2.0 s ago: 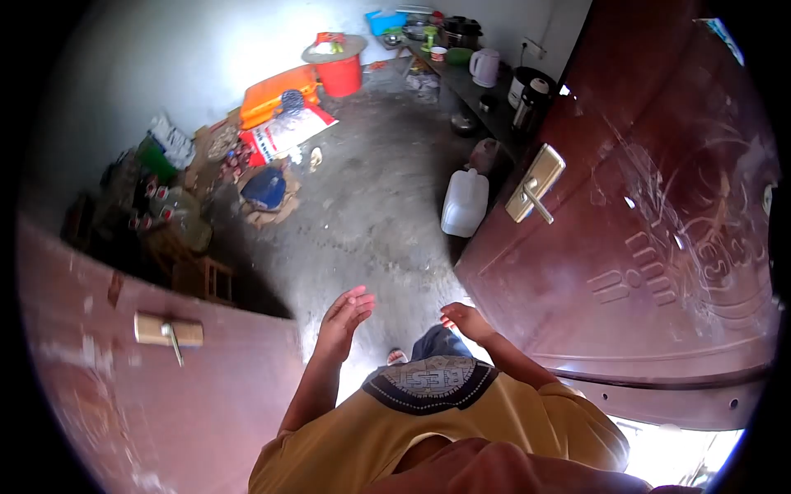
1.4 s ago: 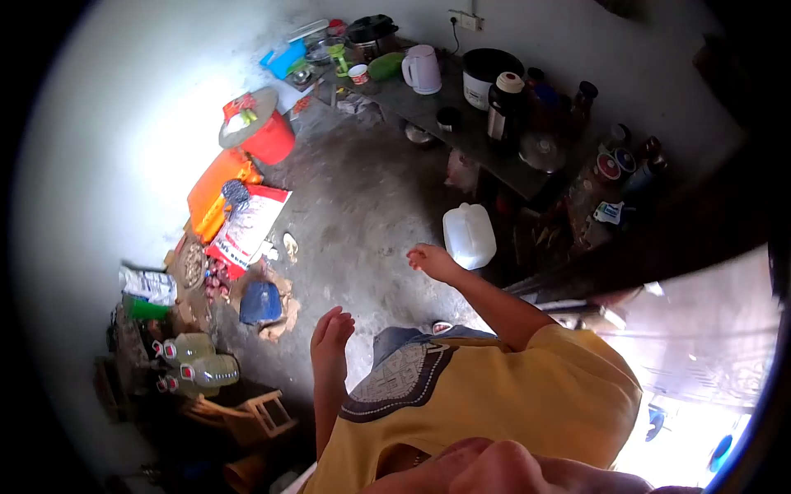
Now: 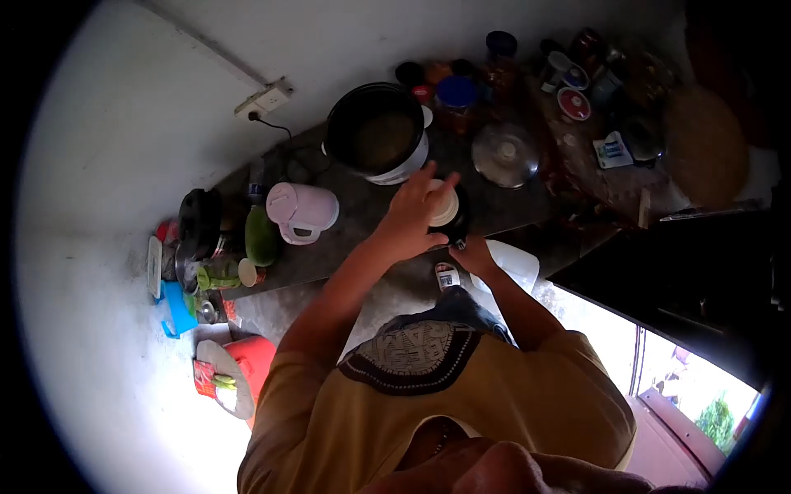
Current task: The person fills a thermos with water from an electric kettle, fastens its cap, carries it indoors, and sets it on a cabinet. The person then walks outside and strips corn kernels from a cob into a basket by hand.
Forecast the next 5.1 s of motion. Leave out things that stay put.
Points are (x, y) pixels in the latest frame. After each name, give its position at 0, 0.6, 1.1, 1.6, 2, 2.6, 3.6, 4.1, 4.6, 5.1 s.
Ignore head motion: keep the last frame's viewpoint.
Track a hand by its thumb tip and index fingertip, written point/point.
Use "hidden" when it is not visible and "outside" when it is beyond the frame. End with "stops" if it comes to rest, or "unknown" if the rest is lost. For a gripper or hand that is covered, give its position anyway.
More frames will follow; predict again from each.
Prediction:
pink electric kettle: (303, 210) (303, 210) (300, 207) (316, 205) (333, 235) (465, 291) (471, 269) (474, 268) (486, 265) (486, 267)
cream thermos stopper with red button: (440, 203) (426, 202) (262, 261) (220, 274) (240, 247) (285, 221) (279, 220) (280, 223) (286, 236) (283, 231)
left hand: (439, 229)/(445, 182) (414, 191)/(411, 185) (243, 251)/(256, 241) (205, 268)/(219, 261) (217, 238)/(232, 232) (254, 208)/(275, 204) (249, 210)/(268, 203) (250, 213)/(270, 205) (255, 229)/(276, 218) (252, 223)/(272, 213)
right hand: (450, 246)/(458, 235) (467, 254)/(479, 243) (293, 250)/(302, 235) (313, 235)/(317, 225) (333, 281)/(338, 262) (456, 340)/(472, 324) (478, 307)/(492, 289) (485, 305)/(498, 290) (504, 302)/(513, 282) (499, 302)/(514, 280)

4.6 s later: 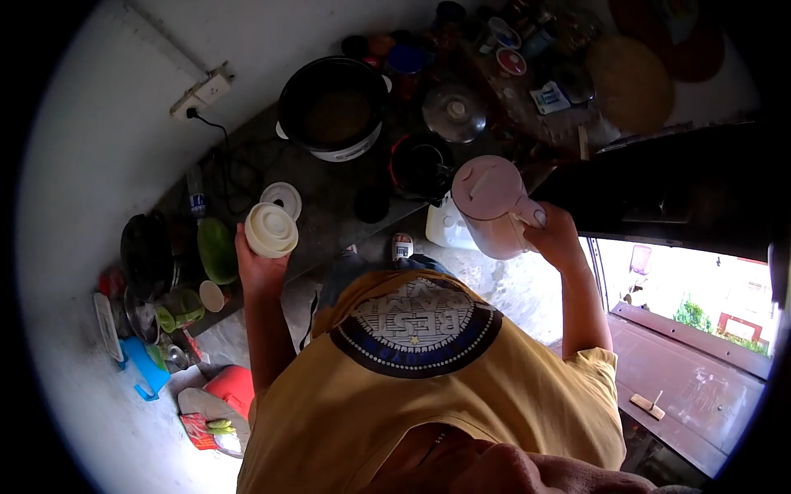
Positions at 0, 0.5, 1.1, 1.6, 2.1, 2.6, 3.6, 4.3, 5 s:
pink electric kettle: (492, 205) (487, 208) (484, 205) (479, 203) (471, 203) (462, 200) (458, 202) stops
cream thermos stopper with red button: (271, 230) (262, 226) (261, 220) (261, 215) (262, 212) (261, 212) (261, 214) stops
right hand: (527, 228)/(526, 211) (525, 229)/(528, 208) (525, 226)/(528, 207) (526, 223)/(526, 208) (518, 225)/(520, 209) (509, 223)/(512, 205) (507, 216)/(508, 199) (506, 211)/(512, 187) (497, 207)/(509, 184)

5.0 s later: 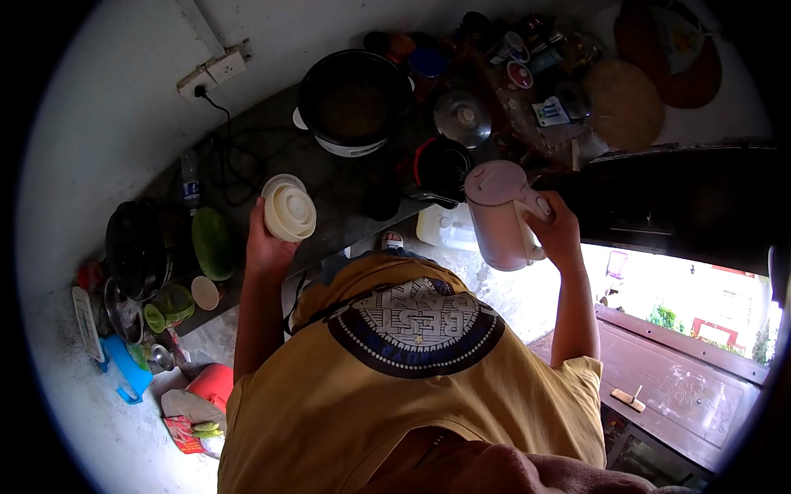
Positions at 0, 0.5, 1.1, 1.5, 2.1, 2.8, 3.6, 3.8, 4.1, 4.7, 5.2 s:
pink electric kettle: (502, 214) (509, 215) (514, 218) (517, 219) stops
right hand: (527, 215)/(536, 195) (535, 219)/(545, 196) (544, 221)/(552, 200) (547, 220)/(555, 198) (548, 219)/(556, 195) (548, 216)/(555, 191) (548, 212)/(554, 185) (549, 212)/(553, 185) (546, 211)/(552, 183) stops

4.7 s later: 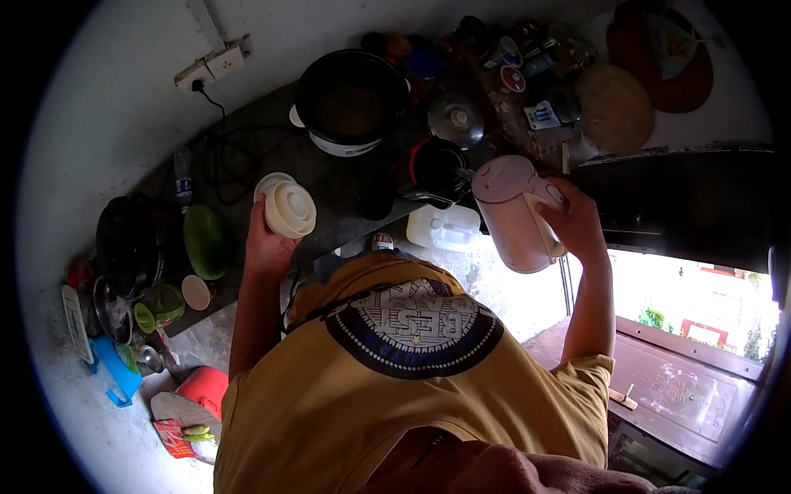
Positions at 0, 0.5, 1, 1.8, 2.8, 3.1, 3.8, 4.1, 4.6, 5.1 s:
right hand: (542, 208)/(548, 180) (542, 205)/(547, 177) (542, 202)/(546, 174) (541, 198)/(542, 170) (540, 194)/(540, 164) (540, 193)/(539, 165) (538, 190)/(536, 161) (538, 188)/(535, 160) stops

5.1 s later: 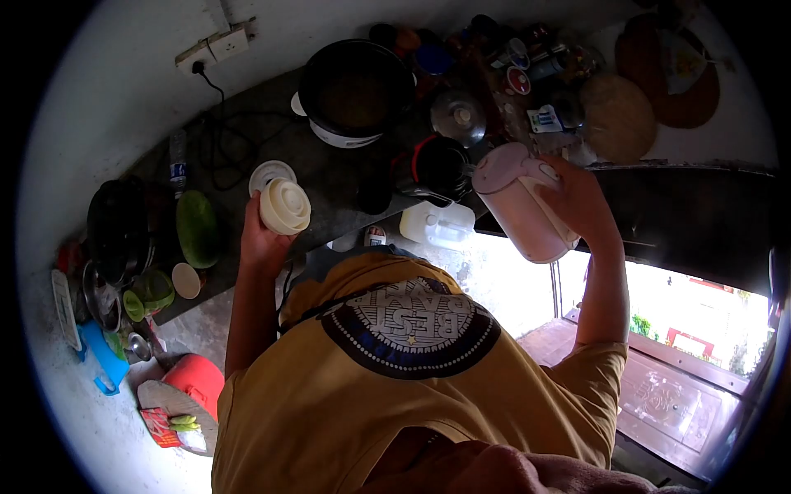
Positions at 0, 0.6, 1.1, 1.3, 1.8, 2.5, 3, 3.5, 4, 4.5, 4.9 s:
pink electric kettle: (523, 203) (522, 198) (522, 195) (522, 195) (522, 193) (523, 191) (522, 188) (516, 182) (514, 182) (515, 201) (489, 220)
cream thermos stopper with red button: hidden (284, 205) (283, 205) (283, 204) (282, 202) (281, 202) (277, 203) (275, 204) (274, 204) (264, 186) (256, 170)
right hand: (543, 189)/(542, 160) (541, 185)/(538, 152) (540, 181)/(536, 147) (541, 180)/(535, 146) (540, 177)/(533, 143) (540, 173)/(531, 138) (538, 169)/(524, 131) (528, 163)/(515, 126) (523, 161)/(512, 125) (538, 186)/(542, 156) (521, 248)/(534, 224)

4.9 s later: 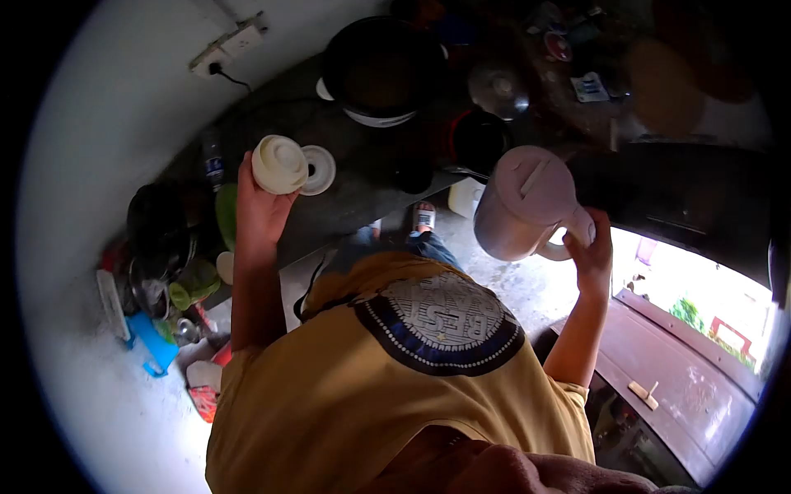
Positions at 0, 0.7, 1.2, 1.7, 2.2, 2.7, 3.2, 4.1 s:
pink electric kettle: (528, 204) (359, 159) stops
black and steel thermos body: (477, 143) (477, 143) (477, 143) (477, 143) (471, 152) (473, 154) (473, 156) (510, 219)
cream thermos stopper with red button: (279, 164) (278, 209) (429, 167) (510, 143) (502, 142) (508, 143) (506, 141) (513, 205)
left hand: (246, 159)/(273, 147) (245, 200)/(274, 187) (431, 167)/(421, 137) (505, 159)/(521, 124) (488, 162)/(509, 120) (489, 152)/(519, 120) (495, 155)/(510, 120) (439, 199)/(444, 156)
right hand: (563, 235)/(578, 208) (377, 186)/(388, 170) (429, 202)/(441, 182) (503, 234)/(506, 221) (476, 182)/(484, 167) (479, 183)/(485, 169) (479, 182)/(484, 171) (500, 253)/(499, 245)

